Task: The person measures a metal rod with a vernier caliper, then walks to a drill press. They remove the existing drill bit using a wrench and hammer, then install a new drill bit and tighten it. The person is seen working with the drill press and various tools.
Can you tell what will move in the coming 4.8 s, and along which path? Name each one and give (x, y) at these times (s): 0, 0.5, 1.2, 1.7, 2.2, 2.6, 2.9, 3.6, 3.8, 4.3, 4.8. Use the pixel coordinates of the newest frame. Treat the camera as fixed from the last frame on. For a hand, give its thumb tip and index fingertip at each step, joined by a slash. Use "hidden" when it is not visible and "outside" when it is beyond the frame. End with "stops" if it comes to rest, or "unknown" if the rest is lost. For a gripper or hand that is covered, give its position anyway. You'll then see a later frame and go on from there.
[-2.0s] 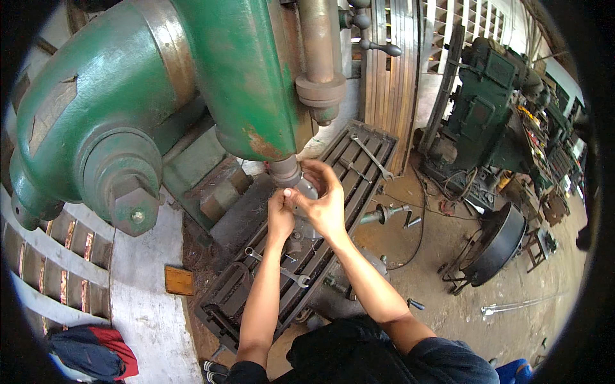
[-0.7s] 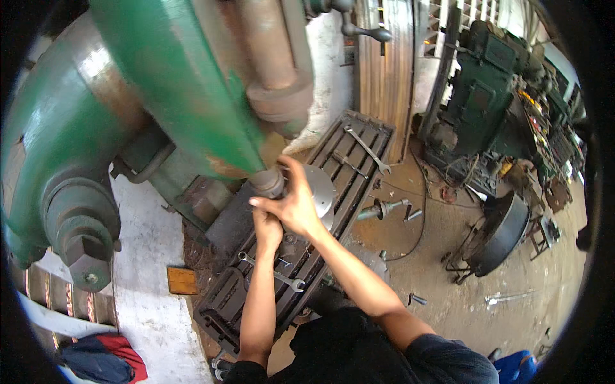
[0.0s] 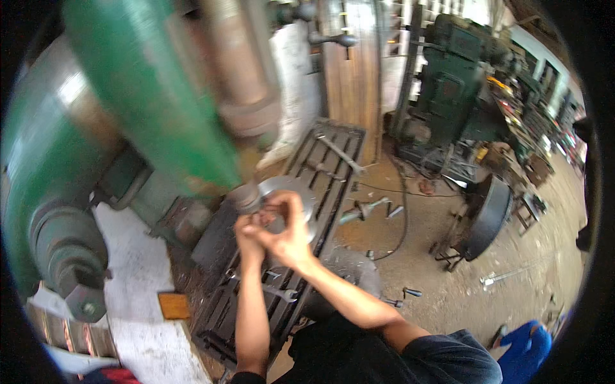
round steel collet nut: (250, 206) (228, 189) hidden hidden hidden (257, 221) (254, 232) (259, 306) stops
left hand: (257, 215)/(260, 220) (244, 214)/(245, 200) (254, 217)/(251, 197) (250, 223)/(243, 199) (253, 234)/(240, 204) (265, 238)/(251, 215) (261, 241)/(243, 224) (270, 311)/(248, 302) (273, 315)/(251, 304) (251, 320)/(241, 312) (316, 304)/(315, 296)
right hand: (241, 228)/(266, 190) (223, 218)/(244, 184) (211, 203)/(217, 185) (227, 211)/(232, 177) (230, 218)/(236, 190) (249, 237)/(256, 198) (255, 243)/(261, 198) (343, 281)/(341, 273) (353, 286)/(349, 280) (359, 291)/(349, 278) (360, 290)/(356, 276)

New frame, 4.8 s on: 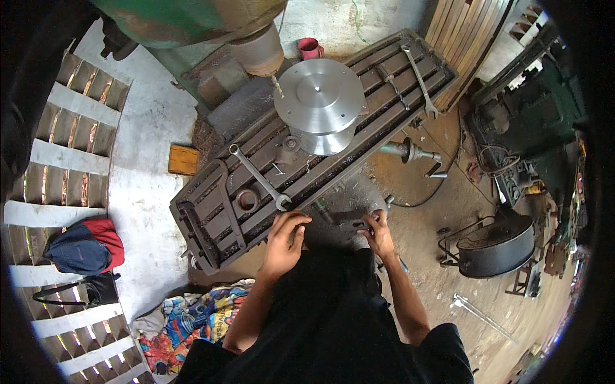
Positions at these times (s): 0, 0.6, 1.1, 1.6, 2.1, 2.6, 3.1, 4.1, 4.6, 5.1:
slotted rusty steel block: (354, 225) (294, 176) (250, 172) (263, 120) (261, 110) (278, 107) (258, 109) (263, 104) (280, 101) (280, 101)
dark hook spanner: (228, 204) (228, 204) (228, 204) (228, 204) (228, 204) (228, 204) (228, 204) (253, 249) (371, 258) (309, 147)
left hand: (304, 228)/(308, 219) (313, 188)/(301, 163) (276, 178)/(267, 135) (296, 119)/(280, 95) (297, 109)/(283, 84) (317, 98)/(301, 75) (307, 96)/(291, 73) (292, 88)/(287, 74) (301, 87)/(295, 71) (306, 87)/(297, 70)
right hand: (359, 232)/(364, 216) (312, 193)/(322, 178) (293, 164)/(302, 149) (341, 166)/(346, 155) (326, 177)/(328, 170) (264, 227)/(255, 214) (242, 235)/(241, 227) (242, 236)/(244, 214) (336, 269)/(323, 262) (307, 201)/(315, 218)

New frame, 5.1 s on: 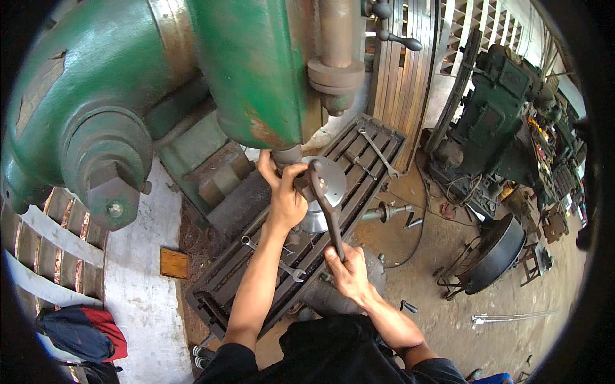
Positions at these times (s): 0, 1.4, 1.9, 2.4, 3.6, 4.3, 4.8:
slotted rusty steel block: (307, 184) (321, 187) stops
dark hook spanner: (328, 211) (403, 269) (389, 248) (331, 214) (334, 216) (351, 219) (393, 253)
left hand: (312, 177)/(307, 165) (325, 182)/(313, 167) (311, 178)/(312, 164) (313, 179)/(313, 165) (325, 182)/(312, 167) (315, 180)/(314, 167) (325, 180)/(313, 166)
right hand: (330, 253)/(336, 267) (359, 252)/(369, 259) (358, 255)/(361, 271) (337, 250)/(347, 263) (333, 250)/(339, 263) (340, 247)/(342, 260) (341, 253)/(348, 262)

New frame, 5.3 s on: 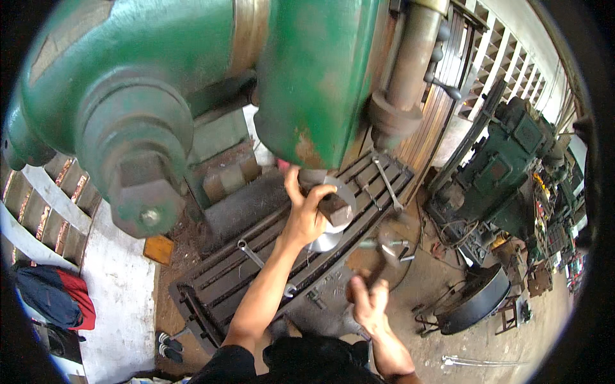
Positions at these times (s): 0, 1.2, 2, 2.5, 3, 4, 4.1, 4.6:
slotted rusty steel block: (334, 208) (317, 213) (299, 218) (256, 257) (221, 281) (230, 276) (241, 286) (225, 299)
dark hook spanner: (382, 264) (369, 249) (369, 245) (320, 286) (288, 270) (274, 257) (281, 261) (281, 261)
short silver bit in collet: hidden hidden (309, 189) hidden hidden hidden hidden (205, 314)
left hand: (340, 205)/(333, 189) (335, 213)/(321, 191) (311, 207)/(311, 200) (276, 265)/(263, 255) (227, 287)/(218, 285) (232, 283)/(220, 281) (244, 291)/(233, 287) (221, 315)/(213, 308)
right hand: (354, 279)/(354, 292) (344, 267)/(343, 286) (361, 269)/(359, 289) (337, 300)/(340, 301) (309, 291)/(310, 278) (277, 285)/(273, 261) (261, 295)/(243, 273) (238, 302)/(223, 288)

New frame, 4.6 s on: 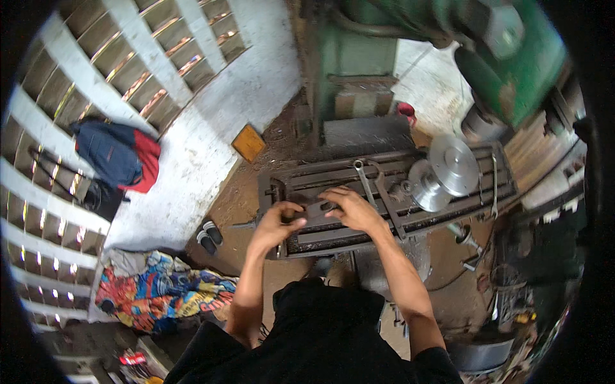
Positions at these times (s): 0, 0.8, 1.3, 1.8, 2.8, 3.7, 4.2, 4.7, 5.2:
slotted rusty steel block: (317, 208) hidden hidden hidden hidden hidden hidden (323, 192) (323, 192)
short silver bit in collet: (291, 214) outside outside outside outside outside hidden hidden hidden
left hand: (305, 223)/(297, 213) outside/(201, 373) outside outside outside outside (185, 357)/(175, 349) (332, 313)/(336, 306) (325, 242)/(327, 236)
right hand: (329, 217)/(321, 197) (344, 174)/(340, 159) (319, 260)/(324, 248) (235, 332)/(232, 328) (205, 354)/(209, 349) (232, 354)/(231, 352) (291, 350)/(288, 342) (372, 329)/(373, 321) (473, 188)/(479, 187)

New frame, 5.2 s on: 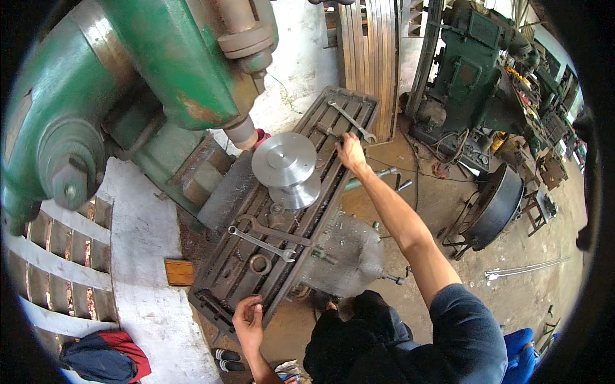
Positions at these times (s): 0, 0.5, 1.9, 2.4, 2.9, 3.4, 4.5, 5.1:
round steel collet nut: (259, 263) (259, 263) hidden hidden hidden hidden (259, 265) (250, 195)
long dark drill bit in collet: (330, 132) (335, 134) (256, 161) (254, 164) (261, 168) (263, 168) (264, 163) (259, 163)
left hand: (260, 305)/(257, 299) (256, 279)/(255, 274) (253, 158)/(249, 146) (257, 154)/(231, 136) (257, 154)/(226, 138) (260, 153)/(259, 147) (273, 271)/(255, 257) (267, 201)/(233, 180)
right hand: (336, 144)/(340, 138) (341, 141)/(343, 135) (263, 169)/(257, 168) (257, 162)/(250, 161) (268, 177)/(267, 168) (269, 176)/(266, 167) (273, 178)/(266, 166) (268, 174)/(264, 168)

